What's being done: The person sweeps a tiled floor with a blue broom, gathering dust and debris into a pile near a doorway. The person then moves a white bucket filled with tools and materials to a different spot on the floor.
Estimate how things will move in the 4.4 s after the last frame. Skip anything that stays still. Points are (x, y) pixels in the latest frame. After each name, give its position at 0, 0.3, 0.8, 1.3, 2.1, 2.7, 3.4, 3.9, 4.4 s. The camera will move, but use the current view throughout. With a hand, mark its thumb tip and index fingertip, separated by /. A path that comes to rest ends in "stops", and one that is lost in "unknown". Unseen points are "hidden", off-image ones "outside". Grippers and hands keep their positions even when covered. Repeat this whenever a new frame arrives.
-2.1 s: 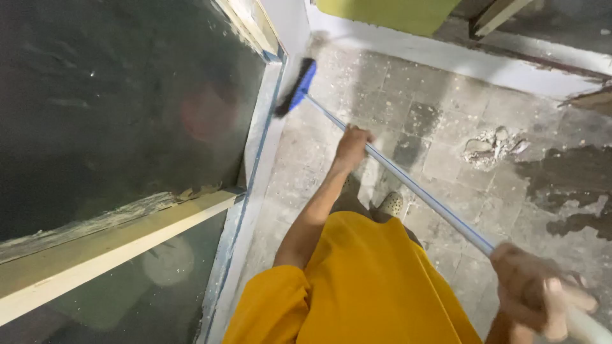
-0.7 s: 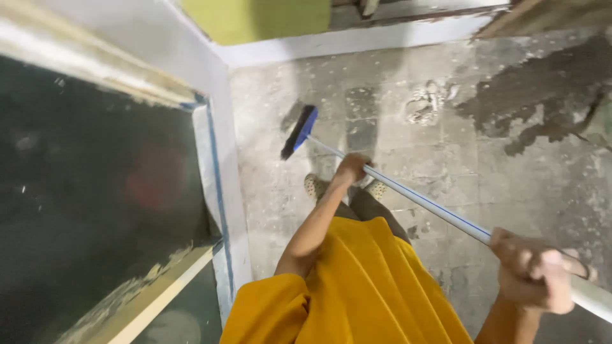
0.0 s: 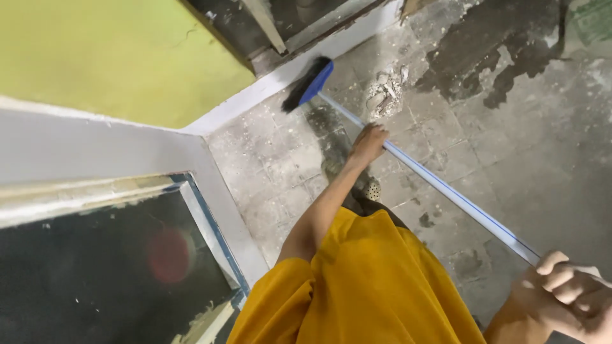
blue broom with long handle: (396, 152) (395, 110) (394, 87) (403, 148) (370, 93) (372, 150) (373, 91) (388, 149) (394, 124)
left hand: (382, 146)/(384, 139) (383, 113)/(387, 104) (388, 89)/(380, 90) (397, 139)/(395, 139) (369, 94)/(367, 94) (382, 139)/(380, 137) (371, 85)/(382, 90) (390, 161)/(390, 162) (393, 125)/(396, 131)
right hand: (611, 308)/(576, 305) (580, 263)/(546, 267) (531, 195)/(503, 211) (491, 335)/(469, 329) (432, 207)/(413, 224) outside/(382, 337) (387, 141)/(375, 155) (395, 198)/(380, 210) (427, 203)/(408, 215)

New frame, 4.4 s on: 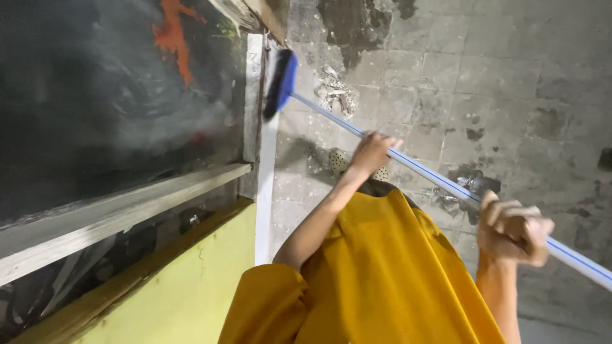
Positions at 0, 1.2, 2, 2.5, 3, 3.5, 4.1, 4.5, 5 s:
blue broom with long handle: (402, 159) (431, 116) (368, 83) (385, 108) (407, 123) (375, 103) (384, 123) (351, 96) (397, 131)
left hand: (392, 144)/(399, 145) (418, 107)/(411, 118) (368, 75)/(362, 81) (378, 106)/(377, 110) (389, 122)/(399, 116) (371, 95)/(361, 99) (382, 122)/(383, 116) (356, 90)/(352, 93) (396, 123)/(395, 123)
right hand: (527, 226)/(517, 237) (577, 133)/(570, 159) (475, 89)/(476, 114) (499, 127)/(495, 151) (561, 143)/(550, 170) (479, 116)/(476, 141) (526, 158)/(519, 187) (450, 119)/(449, 144) (518, 170)/(517, 195)

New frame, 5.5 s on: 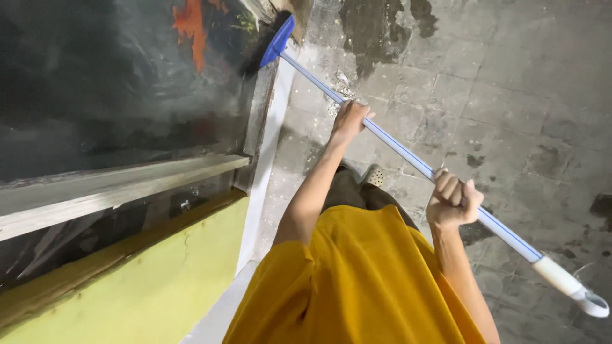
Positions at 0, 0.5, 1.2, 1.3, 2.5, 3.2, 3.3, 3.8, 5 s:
blue broom with long handle: (376, 130) (371, 128) (400, 154) (387, 146) (405, 130) (389, 119) (400, 125) (353, 110) (407, 129)
left hand: (375, 113)/(363, 120) (371, 111)/(365, 115) (401, 153)/(408, 150) (392, 143)/(393, 143) (382, 127)/(386, 124) (373, 118)/(380, 113) (381, 122)/(394, 120) (346, 107)/(353, 101) (391, 127)/(395, 128)
right hand: (472, 184)/(463, 205) (473, 179)/(465, 200) (509, 219)/(505, 235) (514, 213)/(501, 235) (562, 175)/(547, 195) (529, 151)/(517, 175) (564, 162)/(551, 190) (456, 151)/(455, 172) (545, 185)/(540, 205)

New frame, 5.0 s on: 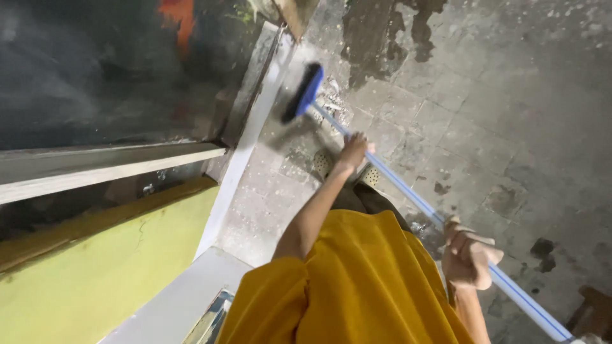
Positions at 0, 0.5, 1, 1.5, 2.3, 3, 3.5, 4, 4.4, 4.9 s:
blue broom with long handle: (375, 161) (364, 131) (339, 91) (324, 98) (338, 138) (362, 108) (377, 142) (376, 133) (390, 137) (373, 135)
left hand: (365, 150)/(368, 152) (359, 130)/(351, 110) (296, 151)/(292, 143) (351, 151)/(330, 132) (349, 199)/(363, 206) (394, 144)/(399, 148) (423, 197)/(439, 199) (421, 197)/(445, 194) (450, 202)/(476, 191) (439, 203)/(459, 190)
right hand: (472, 248)/(466, 262) (456, 215)/(456, 218) (342, 104)/(352, 112) (335, 115)/(330, 105) (340, 134)/(344, 138) (350, 101)/(354, 104) (360, 130)/(362, 133) (351, 119)/(355, 121) (370, 132)/(372, 124) (353, 129)/(359, 119)

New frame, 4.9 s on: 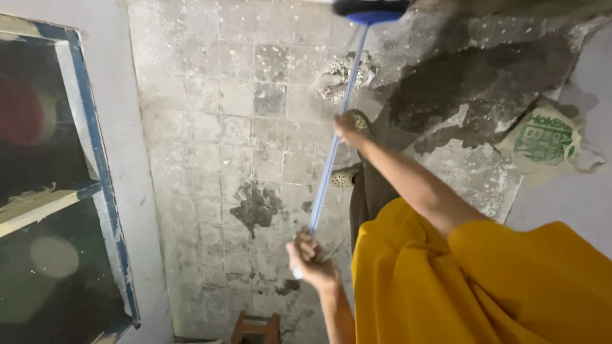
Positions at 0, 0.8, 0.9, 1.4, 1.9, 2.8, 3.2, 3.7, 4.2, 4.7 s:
blue broom with long handle: (334, 149) (344, 182) (350, 183) (357, 185) (319, 171) (319, 170) (286, 168) (339, 185) (315, 168) (316, 193)
left hand: (288, 248)/(306, 260) (287, 301)/(300, 317) (290, 304)/(298, 317) (339, 264)/(329, 279) (284, 265)/(281, 280) (240, 233)/(255, 255) (185, 250)/(201, 270) (200, 276)/(216, 272) (271, 286)/(262, 291) (241, 322)/(243, 327)
right hand: (335, 120)/(346, 121) (348, 143)/(350, 146) (355, 143)/(354, 148) (359, 151)/(357, 157) (327, 138)/(323, 143) (329, 141)/(328, 139) (302, 141)/(302, 140) (365, 153)/(364, 160) (319, 143)/(320, 143) (329, 156)/(330, 158)

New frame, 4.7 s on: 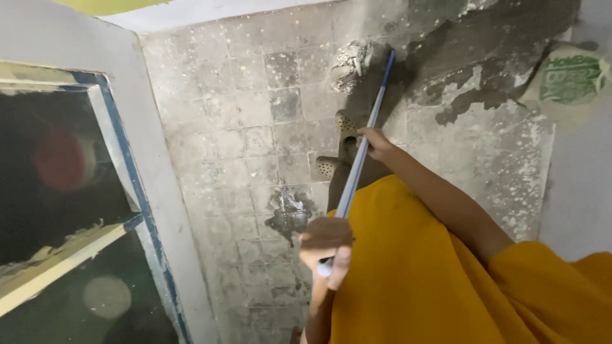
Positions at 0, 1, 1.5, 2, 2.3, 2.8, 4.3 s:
blue broom with long handle: (362, 151) (413, 174) (396, 131) (309, 164) (280, 198) (260, 143) (131, 73)
left hand: (343, 244)/(340, 256) outside/(446, 338) (345, 261)/(351, 251) (303, 277)/(308, 270) (289, 242)/(288, 236) (281, 148)/(262, 133) (153, 84)/(147, 66)
right hand: (358, 130)/(360, 133) (391, 134)/(396, 135) (379, 134)/(381, 131) (355, 170)/(357, 166) (344, 205)/(323, 194) (316, 132)/(320, 142) (155, 59)/(165, 51)

